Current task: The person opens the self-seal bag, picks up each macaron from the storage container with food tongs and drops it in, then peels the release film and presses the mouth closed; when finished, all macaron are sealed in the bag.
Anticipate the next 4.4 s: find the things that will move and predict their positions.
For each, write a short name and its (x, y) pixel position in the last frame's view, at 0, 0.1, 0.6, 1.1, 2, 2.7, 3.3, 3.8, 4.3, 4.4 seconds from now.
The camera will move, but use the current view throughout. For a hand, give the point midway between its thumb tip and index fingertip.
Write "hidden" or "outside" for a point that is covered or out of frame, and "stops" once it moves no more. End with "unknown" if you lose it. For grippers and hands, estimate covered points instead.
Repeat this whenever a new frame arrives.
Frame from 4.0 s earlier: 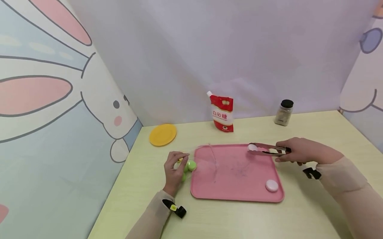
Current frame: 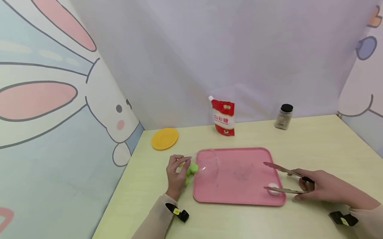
metal tongs with black handles: (294, 183) (294, 185) (297, 187) (298, 186) (294, 183) (295, 183) (249, 159) (213, 164) (244, 158) (259, 155)
pale pink macaron: (274, 189) (274, 189) (274, 189) (272, 183) (269, 179) (270, 178) (225, 157) (194, 166) (198, 169) (198, 169)
right hand: (296, 190) (297, 191) (300, 193) (301, 193) (298, 190) (298, 189) (249, 166) (216, 170) (243, 163) (258, 161)

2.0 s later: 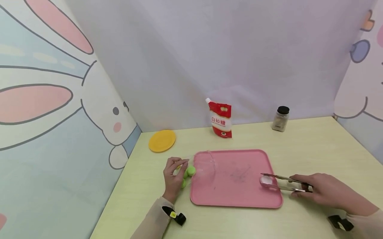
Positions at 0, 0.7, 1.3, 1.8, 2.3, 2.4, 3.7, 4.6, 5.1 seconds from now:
metal tongs with black handles: (291, 185) (291, 184) (246, 161) (210, 166) (241, 160) (256, 157) (286, 150) stops
clear self-seal bag with macarons: (195, 170) (195, 170) (195, 170) (191, 172) (193, 171) (194, 171) (197, 171) (191, 166) (188, 150)
pale pink macaron: (266, 181) (267, 180) (222, 158) (191, 168) (195, 171) (195, 171) (195, 171) (195, 170) (202, 160)
left hand: (187, 164) (187, 164) (186, 164) (186, 164) (191, 166) (193, 166) (205, 155) (197, 150) (178, 132)
right hand: (295, 192) (295, 191) (246, 168) (213, 172) (240, 165) (254, 163) (289, 152) stops

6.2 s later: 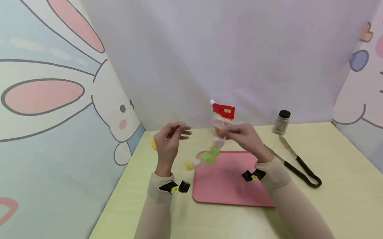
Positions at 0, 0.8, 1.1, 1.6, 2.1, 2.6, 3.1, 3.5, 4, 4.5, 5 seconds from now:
clear self-seal bag with macarons: (202, 145) (228, 143) (227, 143) (226, 149) (225, 150) (225, 149) (225, 149) (225, 150) stops
pale pink macaron: (197, 163) (221, 159) (230, 157) (227, 164) (224, 165) stops
pale pink macaron: (218, 142) (233, 153) (221, 154) (219, 161) (216, 161) stops
left hand: (186, 127) (208, 142) (203, 137) (203, 138) (206, 138) (211, 139) (212, 144) (212, 148) (213, 146) (213, 143) (212, 147)
right hand: (222, 135) (243, 129) (242, 131) (242, 135) (242, 137) (210, 137) (208, 140) (209, 142) (210, 138) (215, 130) (208, 142)

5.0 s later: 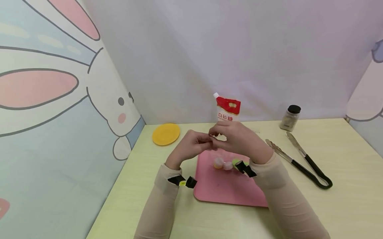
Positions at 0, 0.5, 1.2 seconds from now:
right hand: (211, 141) (214, 134) unknown

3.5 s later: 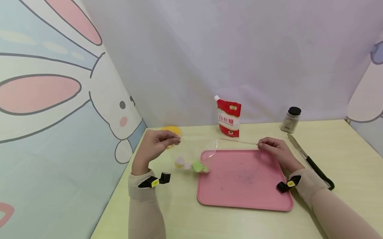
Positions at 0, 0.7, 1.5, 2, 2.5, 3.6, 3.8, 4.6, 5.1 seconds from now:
clear self-seal bag with macarons: (194, 153) (191, 152) (195, 152) (212, 157) (227, 151) (233, 153) (233, 153) (234, 163) (233, 162)
pale pink macaron: (187, 166) (186, 168) (189, 168) (206, 173) (226, 166) (230, 167) (230, 167) (231, 171) (231, 171)
pale pink macaron: (180, 161) (178, 163) (181, 164) (197, 168) (216, 162) (221, 164) stops
thin clear release film strip: (239, 141) (252, 164) (250, 169) stops
left hand: (178, 141) (176, 140) (183, 139) (200, 141) (209, 142) (209, 141) (210, 142) (232, 157) (222, 157)
right hand: (261, 145) (262, 148) (250, 141) (229, 150) (246, 140) (253, 133) (252, 133) (236, 156) (246, 153)

